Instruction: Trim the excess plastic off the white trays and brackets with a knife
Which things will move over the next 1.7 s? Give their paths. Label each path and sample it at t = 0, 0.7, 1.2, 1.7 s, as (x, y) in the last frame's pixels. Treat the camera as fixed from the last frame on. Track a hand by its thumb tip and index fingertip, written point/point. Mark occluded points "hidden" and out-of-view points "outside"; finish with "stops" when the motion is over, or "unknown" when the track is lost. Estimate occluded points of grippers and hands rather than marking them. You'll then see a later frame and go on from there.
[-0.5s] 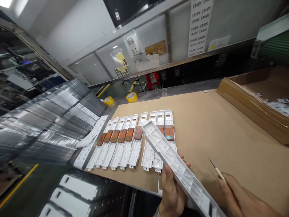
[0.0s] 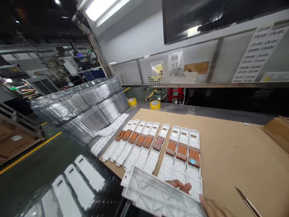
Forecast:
white ribbed plastic tray: (163, 196) (162, 158) (162, 159) (163, 161)
reddish-brown block: (172, 148) (170, 147) (173, 144) (165, 157)
left hand: (167, 188)/(173, 185) (155, 152)/(168, 159) (157, 153)/(170, 163) (156, 154)/(165, 155)

